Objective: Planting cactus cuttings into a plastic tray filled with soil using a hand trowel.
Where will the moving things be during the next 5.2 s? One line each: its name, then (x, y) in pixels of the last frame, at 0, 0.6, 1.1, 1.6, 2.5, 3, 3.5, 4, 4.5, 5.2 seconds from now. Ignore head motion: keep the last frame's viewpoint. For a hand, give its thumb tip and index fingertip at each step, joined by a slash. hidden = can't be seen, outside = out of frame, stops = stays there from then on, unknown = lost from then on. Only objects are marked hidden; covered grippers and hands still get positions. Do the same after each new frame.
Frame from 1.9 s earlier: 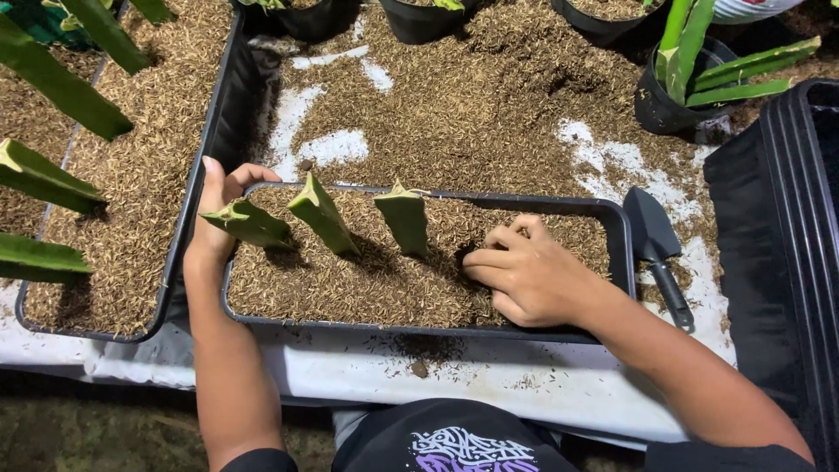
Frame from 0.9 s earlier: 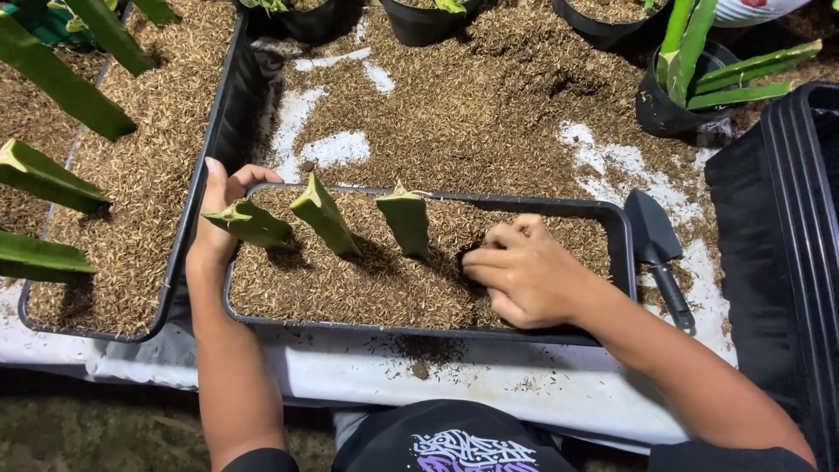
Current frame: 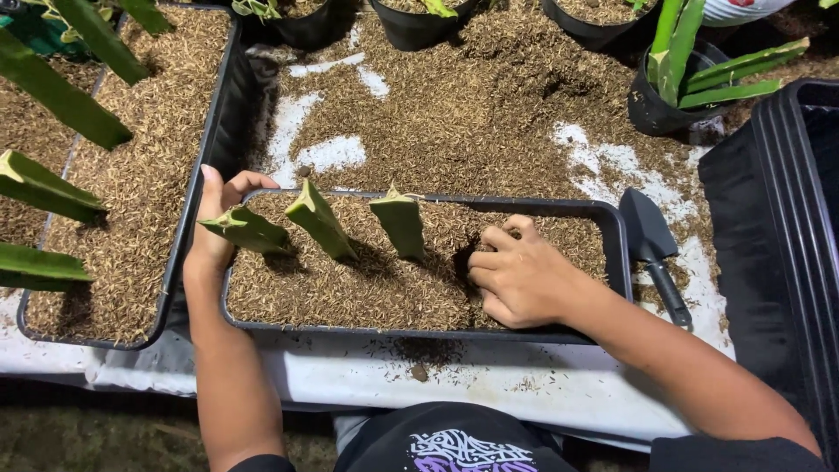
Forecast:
green cactus cutting: (667, 26) (667, 26) (667, 26) (667, 26) (674, 24) (673, 49) (671, 89) (490, 254) (482, 254) (486, 242)
left hand: (202, 168)/(277, 187) (204, 168)/(280, 188) (203, 167)/(279, 188) (206, 164)/(279, 184) (212, 169)/(278, 197) (143, 191)/(207, 182) (109, 274)/(135, 282) (423, 287)/(423, 268) (456, 263)/(453, 242) (462, 257)/(459, 244)
right hand: (487, 289)/(486, 280) (487, 286)/(494, 281) (486, 293)/(486, 282) (485, 288)/(488, 284) outside unknown

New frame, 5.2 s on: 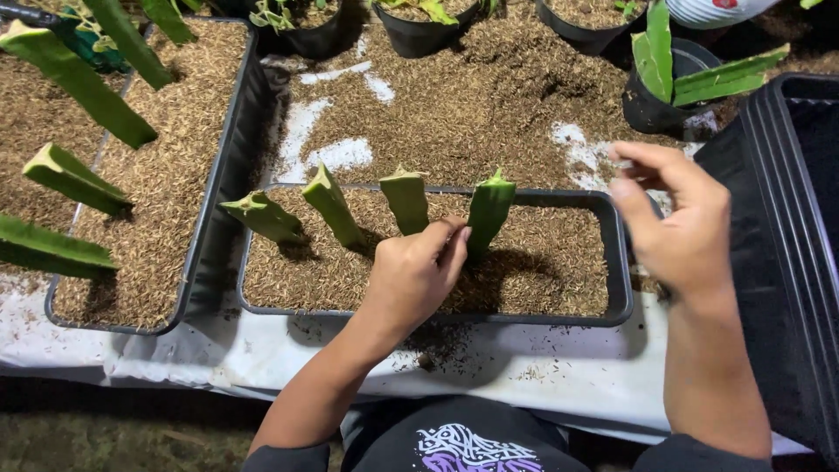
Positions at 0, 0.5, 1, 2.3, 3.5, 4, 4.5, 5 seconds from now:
black hand trowel: (652, 242) (651, 245) (637, 234) (603, 189) (541, 199) (618, 144) (563, 162) (585, 155)
right hand: (616, 184)/(613, 152) (649, 277)/(676, 258) (646, 261)/(644, 237) (634, 205)/(615, 185) (584, 212)/(571, 191) (644, 193)/(650, 163) (577, 186)/(576, 164) (608, 175)/(605, 152)

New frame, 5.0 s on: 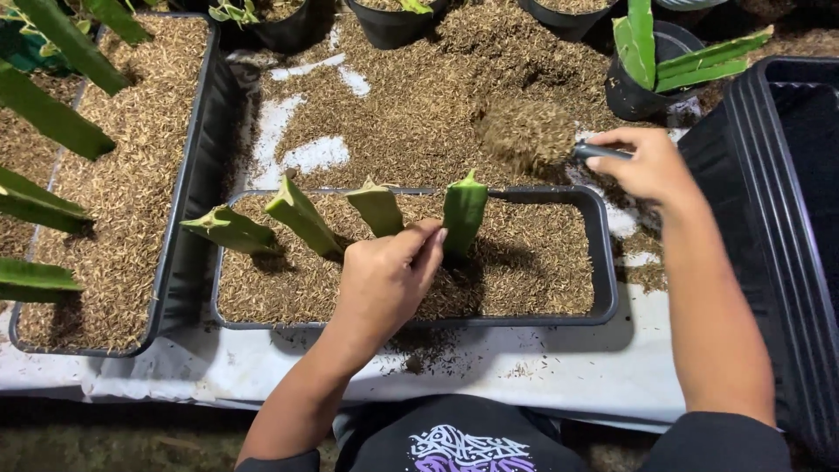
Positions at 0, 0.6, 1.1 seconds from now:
black hand trowel: (566, 148) (613, 249) (563, 283)
right hand: (591, 167)/(587, 143) (660, 272)/(643, 243) (614, 299)/(596, 275)

